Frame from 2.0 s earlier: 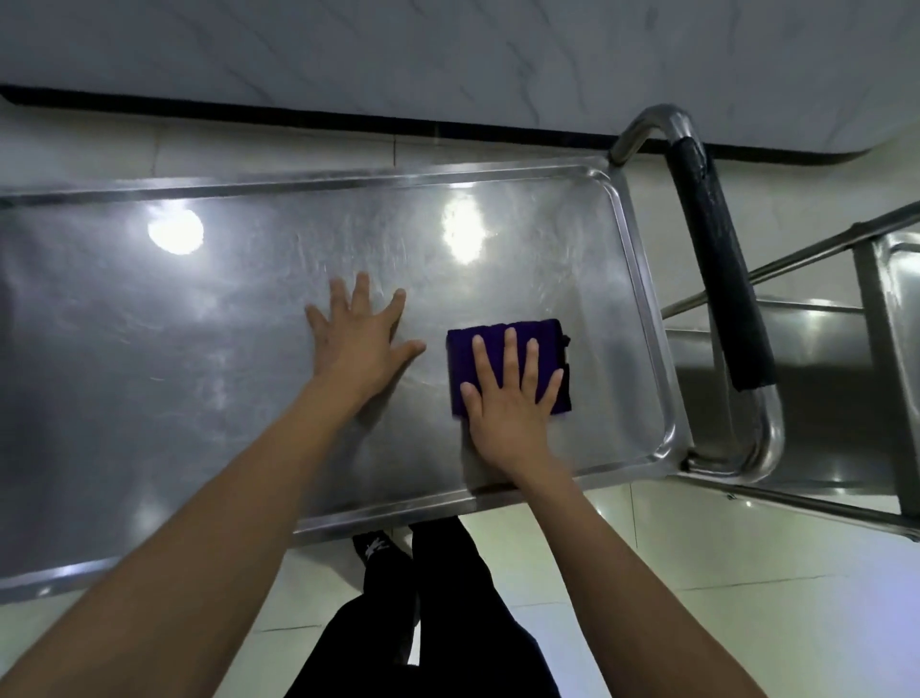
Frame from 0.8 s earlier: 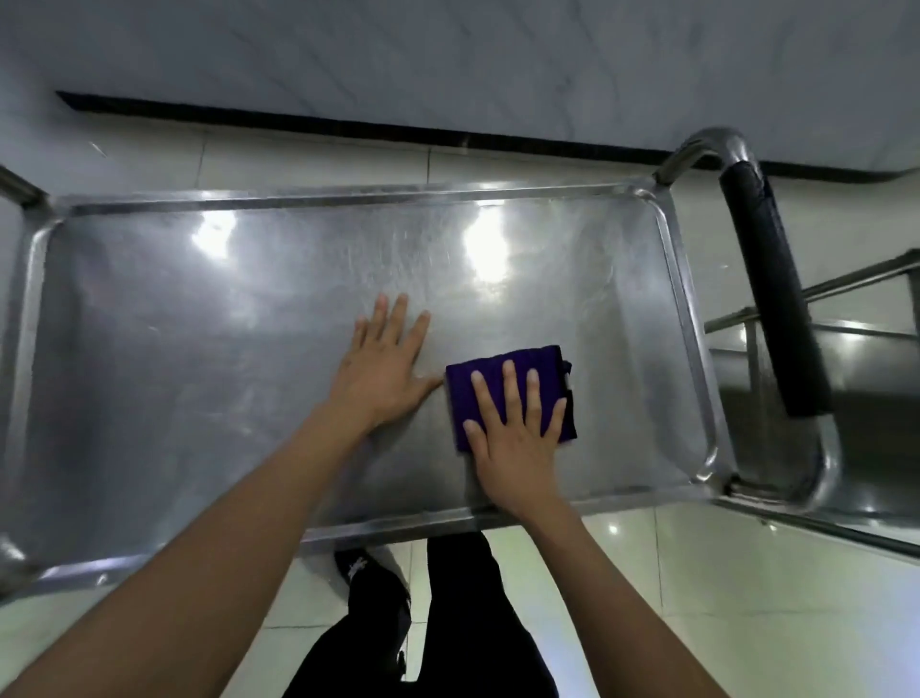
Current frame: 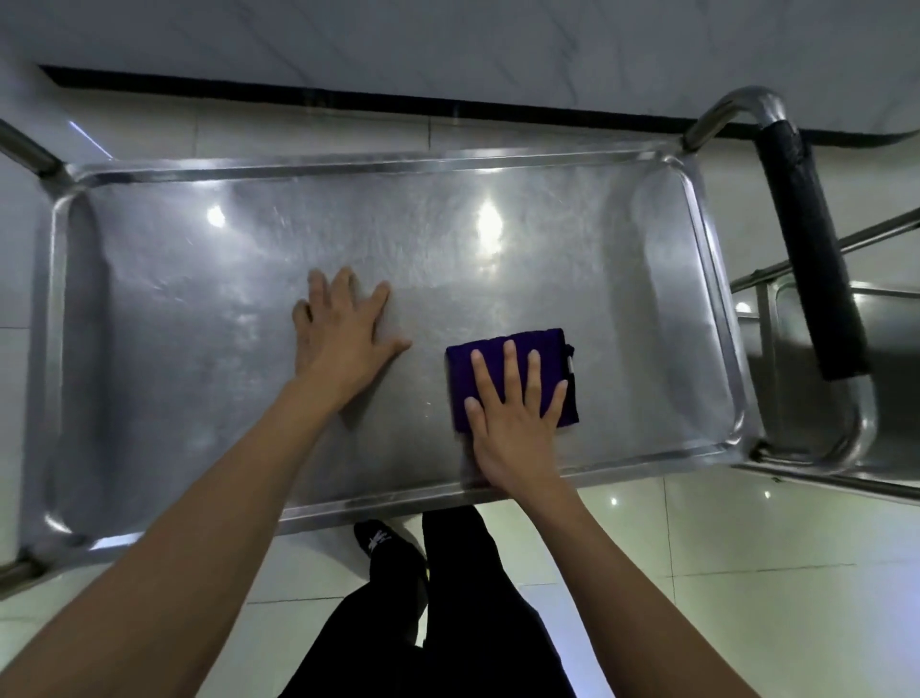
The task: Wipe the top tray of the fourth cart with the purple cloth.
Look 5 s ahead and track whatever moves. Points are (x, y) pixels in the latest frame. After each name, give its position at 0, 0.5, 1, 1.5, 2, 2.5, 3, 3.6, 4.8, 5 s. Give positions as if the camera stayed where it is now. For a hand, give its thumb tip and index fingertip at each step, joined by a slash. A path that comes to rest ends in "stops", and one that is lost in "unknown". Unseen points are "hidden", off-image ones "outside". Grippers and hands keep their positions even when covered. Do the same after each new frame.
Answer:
folded purple cloth: (510, 380) (437, 163) (457, 279) (463, 475) (424, 382) (367, 180) (383, 297) (365, 499) (290, 205) (287, 290)
left hand: (405, 338)/(382, 286) (402, 337)/(377, 294) (384, 340)/(373, 281) (358, 377)/(351, 329) (339, 373)/(315, 316) (335, 369)/(316, 324) (313, 370)/(307, 320) (277, 395)/(281, 340) (236, 373)/(236, 332) (232, 372)/(234, 326)
right hand: (476, 397)/(487, 352) (400, 177)/(407, 134) (424, 302)/(430, 259) (426, 499)/(444, 450) (383, 401)/(395, 351) (324, 193)/(333, 146) (347, 321)/(355, 274) (325, 526)/(344, 472) (249, 226)/(255, 178) (247, 316)/(254, 265)

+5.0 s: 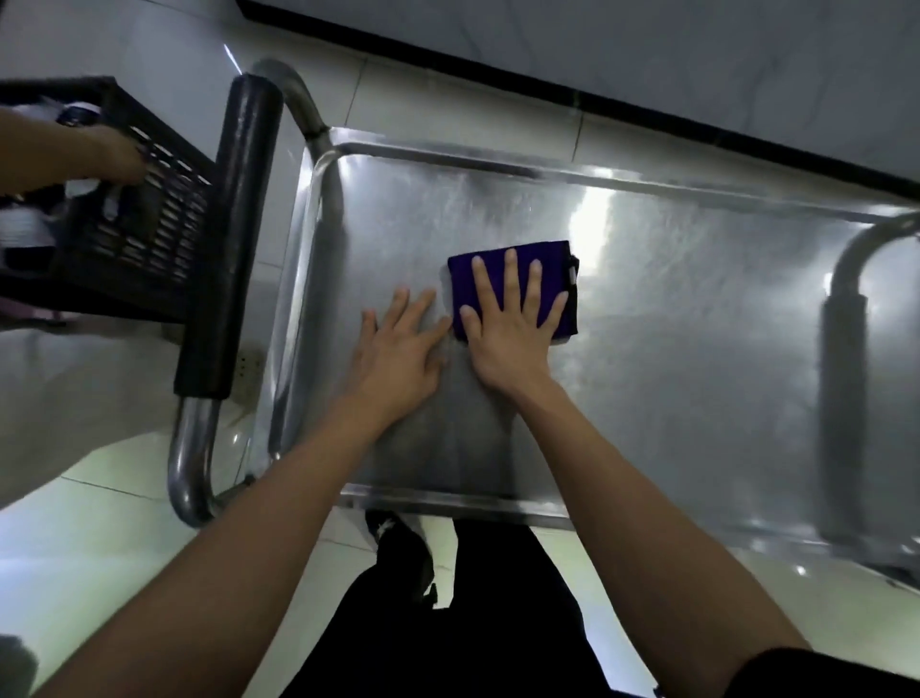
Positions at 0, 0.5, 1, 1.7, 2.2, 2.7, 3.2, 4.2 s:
folded purple cloth: (513, 291) (469, 500) (470, 421) (439, 156) (437, 323) (400, 470) (400, 466) (399, 182)
left hand: (442, 355)/(448, 311) (385, 395)/(400, 354) (387, 402)/(393, 365) (385, 421)/(392, 385) (379, 420)/(381, 385) (351, 560)/(356, 534) (384, 542)/(379, 519) (471, 430)/(433, 401)
right hand: (470, 306)/(487, 260) (437, 526)/(445, 472) (436, 435)/(446, 387) (410, 163)/(412, 122) (417, 351)/(404, 295) (399, 492)/(384, 442) (412, 477)/(371, 465) (384, 198)/(355, 164)

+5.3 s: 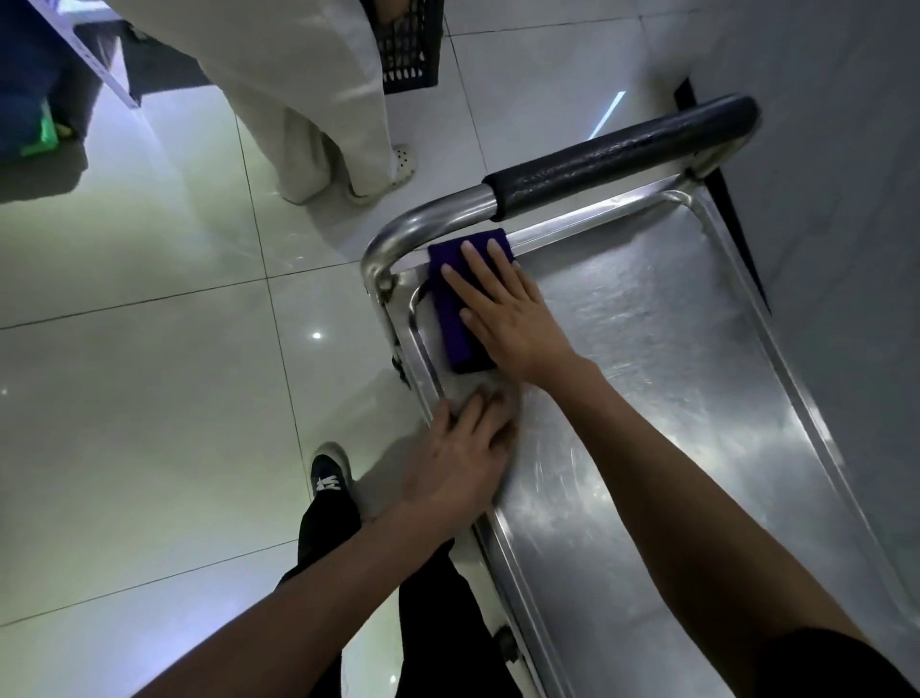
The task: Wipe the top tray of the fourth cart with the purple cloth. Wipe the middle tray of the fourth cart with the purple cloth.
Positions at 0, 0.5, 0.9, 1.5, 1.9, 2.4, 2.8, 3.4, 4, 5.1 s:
folded purple cloth: (476, 298) (641, 245) (706, 267) (627, 487) (596, 486) (566, 486) (424, 585) (354, 569) (455, 445) (474, 424)
left hand: (498, 453)/(511, 408) (566, 400)/(567, 372) (579, 410)/(572, 371) (529, 408)/(554, 378) (497, 411)/(514, 394) (450, 441)/(477, 430) (308, 530)/(348, 507) (286, 479)/(324, 462) (391, 405)/(419, 394) (402, 383)/(425, 371)
right hand: (469, 313)/(456, 268) (635, 242)/(639, 203) (698, 261)/(713, 230) (574, 473)/(599, 451) (558, 500)/(610, 483) (530, 509)/(570, 489) (384, 615)/(433, 592) (329, 588)/(368, 574) (443, 456)/(468, 449) (465, 425)/(485, 410)

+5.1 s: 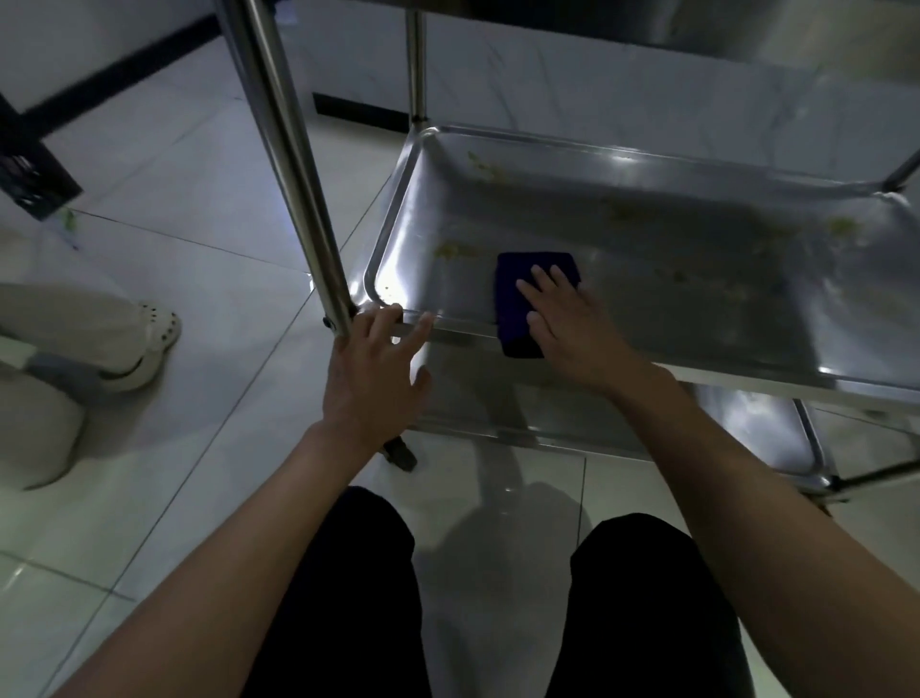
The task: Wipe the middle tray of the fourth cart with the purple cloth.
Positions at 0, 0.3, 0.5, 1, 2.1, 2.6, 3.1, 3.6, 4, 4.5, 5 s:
folded purple cloth: (536, 302) (516, 295) (470, 285) (394, 263) (782, 328) (634, 303) (585, 318) (435, 251) (369, 243) (509, 265) (730, 307)
left hand: (418, 371)/(423, 323) (403, 368)/(407, 318) (390, 376)/(399, 320) (394, 375)/(382, 332) (602, 374)/(597, 351) (494, 352)/(495, 337) (445, 335)/(439, 342) (408, 329)/(405, 327) (405, 341)/(403, 333) (443, 331)/(438, 341) (581, 334)/(567, 314)
right hand: (533, 311)/(524, 279) (503, 304)/(499, 272) (455, 294)/(451, 263) (378, 279)/(368, 244) (781, 340)/(770, 311) (625, 312)/(611, 280) (572, 331)/(562, 294) (416, 258)/(410, 230) (347, 251)/(338, 225) (495, 274)/(485, 245) (715, 317)/(711, 285)

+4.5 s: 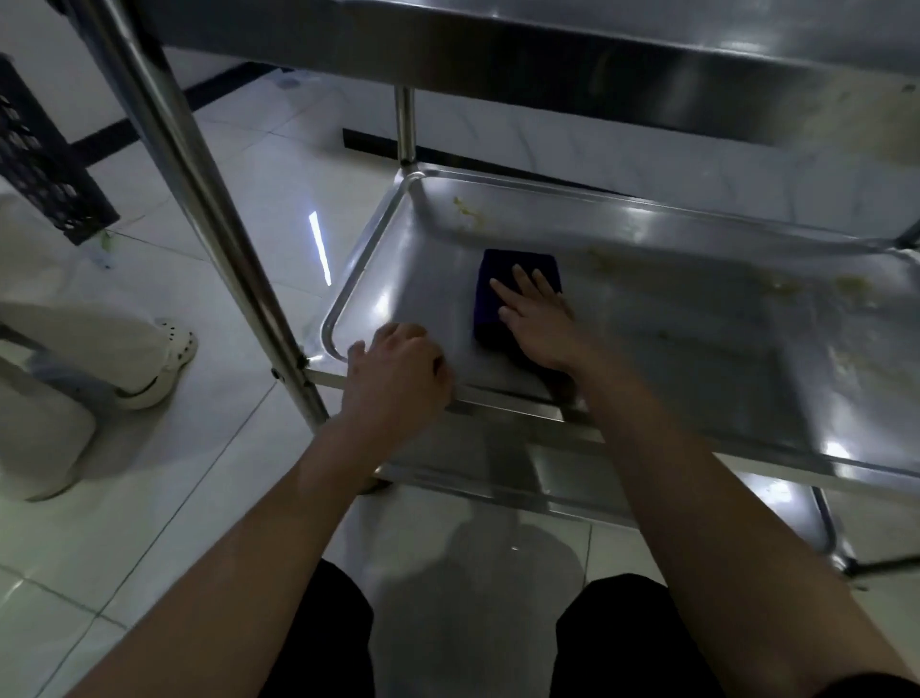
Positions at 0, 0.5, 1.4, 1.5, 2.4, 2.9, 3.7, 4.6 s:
folded purple cloth: (517, 298) (746, 349) (720, 391) (694, 377) (389, 274) (551, 306) (668, 406) (703, 433)
left hand: (445, 362)/(441, 372) (588, 371)/(575, 349) (486, 369)/(469, 351) (469, 370)/(445, 348) (443, 374)/(428, 337) (457, 372)/(445, 339) (547, 455)/(543, 410) (630, 445)/(624, 443)
right hand: (503, 306)/(493, 277) (730, 359)/(726, 325) (702, 398)/(696, 358) (675, 384)/(667, 346) (369, 279)/(358, 252) (536, 312)/(529, 283) (650, 419)/(641, 374) (703, 448)/(684, 400)

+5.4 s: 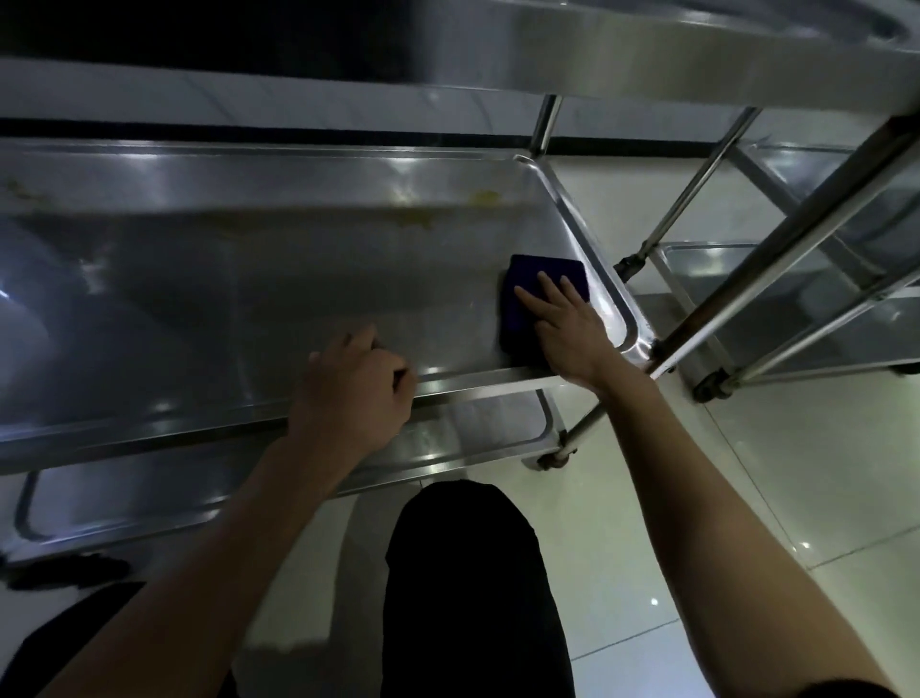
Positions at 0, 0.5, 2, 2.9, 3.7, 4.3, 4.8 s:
folded purple cloth: (545, 305) (301, 295) (506, 268) (424, 257) (608, 285) (532, 356) (615, 330)
left hand: (410, 367)/(404, 368) (240, 378)/(245, 361) (290, 330)/(274, 347) (381, 356)/(376, 354) (472, 395)/(425, 336) (472, 394)/(424, 340) (473, 384)/(428, 336)
right hand: (539, 317)/(522, 283) (289, 314)/(261, 283) (494, 280)/(481, 247) (417, 262)/(400, 236) (600, 294)/(585, 287) (527, 369)/(507, 339) (588, 343)/(593, 315)

